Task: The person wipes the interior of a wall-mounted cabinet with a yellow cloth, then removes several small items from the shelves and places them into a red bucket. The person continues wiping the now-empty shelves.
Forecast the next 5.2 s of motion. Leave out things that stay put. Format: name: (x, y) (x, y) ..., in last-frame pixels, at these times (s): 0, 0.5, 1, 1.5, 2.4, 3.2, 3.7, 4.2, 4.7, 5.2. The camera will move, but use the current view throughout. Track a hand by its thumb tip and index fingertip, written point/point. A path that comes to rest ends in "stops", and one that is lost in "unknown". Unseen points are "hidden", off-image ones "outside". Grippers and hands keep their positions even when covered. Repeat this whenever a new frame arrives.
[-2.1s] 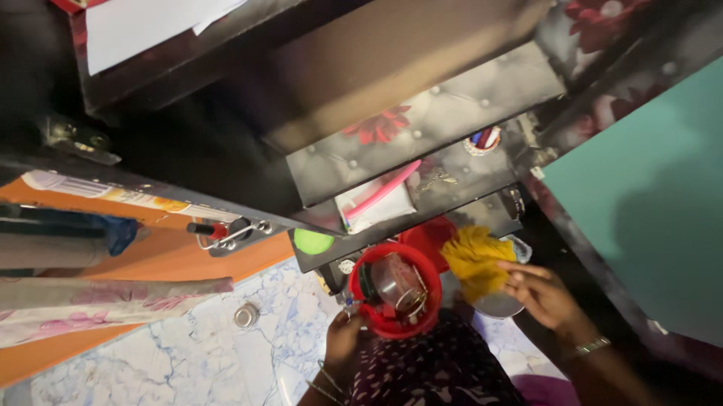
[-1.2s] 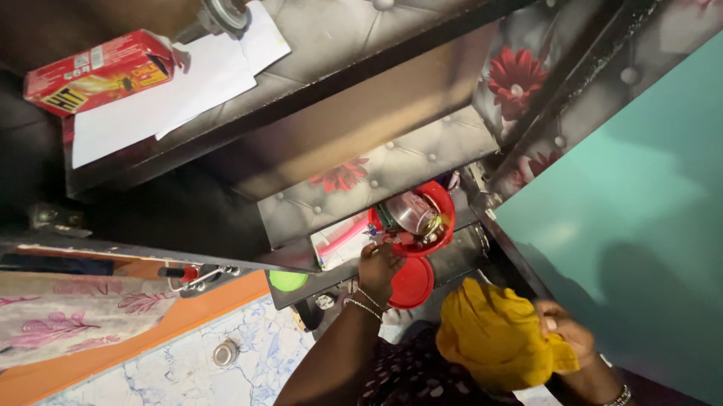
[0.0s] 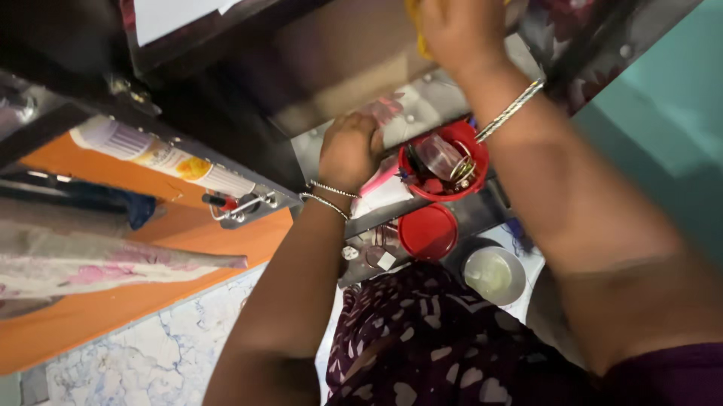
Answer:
yellow cloth: hidden (433, 47) outside outside outside (490, 63) (405, 107) (420, 110) (415, 25) (334, 58)
left hand: (379, 136)/(378, 124) (374, 142)/(372, 120) (375, 147)/(374, 122) (378, 147)/(373, 124) (377, 147)/(372, 125) (380, 147)/(373, 127) (373, 152)/(364, 124) (371, 152)/(362, 125) (363, 154)/(359, 127) (364, 162)/(363, 133)

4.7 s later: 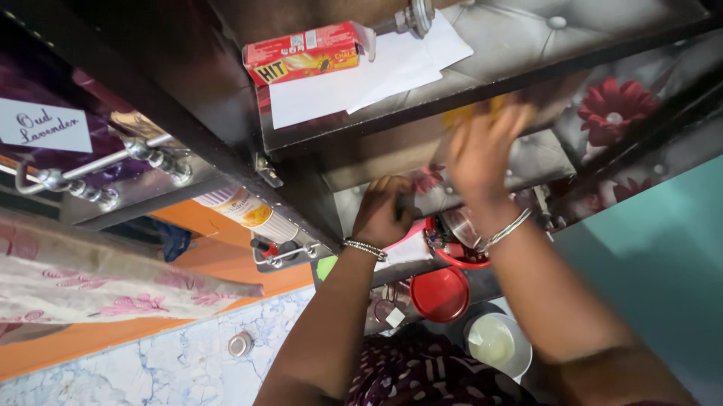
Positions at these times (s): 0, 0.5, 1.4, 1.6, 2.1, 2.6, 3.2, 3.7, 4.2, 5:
yellow cloth: (474, 113) (402, 129) (359, 197) (350, 211) (343, 223) (346, 234) (350, 250) (429, 205) (489, 172) (462, 161)
left hand: (405, 211)/(406, 188) (405, 219)/(409, 193) (337, 251)/(324, 154) (349, 239)/(331, 147) (343, 241)/(343, 127) (362, 233)/(342, 138) (363, 216)/(338, 134) (356, 197)/(342, 136) (320, 165)/(334, 144) (321, 159)/(334, 149)
right hand: (460, 125)/(476, 107) (416, 131)/(417, 109) (320, 205)/(299, 177) (326, 203)/(319, 178) (340, 223)/(340, 190) (334, 187)/(306, 147) (316, 205)/(315, 162) (331, 204)/(326, 173) (496, 159)/(492, 142) (463, 176)/(454, 167)

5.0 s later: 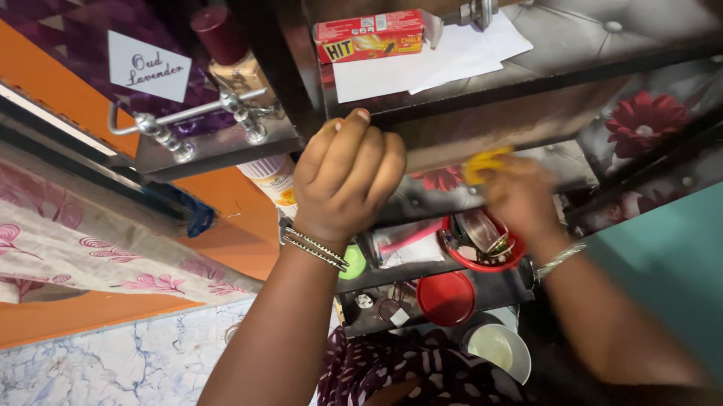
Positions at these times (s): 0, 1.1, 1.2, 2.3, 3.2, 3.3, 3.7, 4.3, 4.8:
yellow cloth: (487, 165) (531, 272) (530, 273) (466, 176) (443, 177) (398, 230) (396, 240) (384, 243) (383, 237)
left hand: (379, 143)/(393, 134) (382, 133)/(387, 132) (380, 133)/(387, 130) (381, 153)/(398, 131) (385, 151)/(408, 140) (387, 155)/(409, 141) (381, 154)/(398, 143) stops
right hand: (487, 179)/(479, 170) (528, 260)/(519, 236) (556, 263)/(529, 236) (448, 188)/(465, 160) (417, 205)/(427, 186) (377, 205)/(384, 183) (366, 187)/(374, 162) (363, 200)/(359, 175) (363, 175)/(362, 148)

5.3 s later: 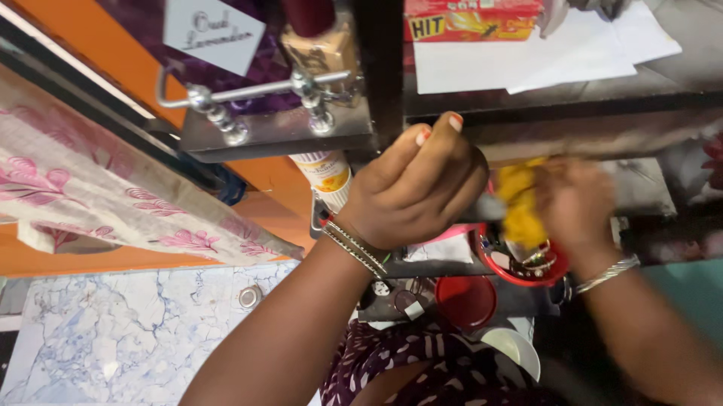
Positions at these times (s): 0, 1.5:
yellow cloth: (521, 201) (592, 229)
right hand: (537, 176)/(538, 176) (582, 221)/(593, 211)

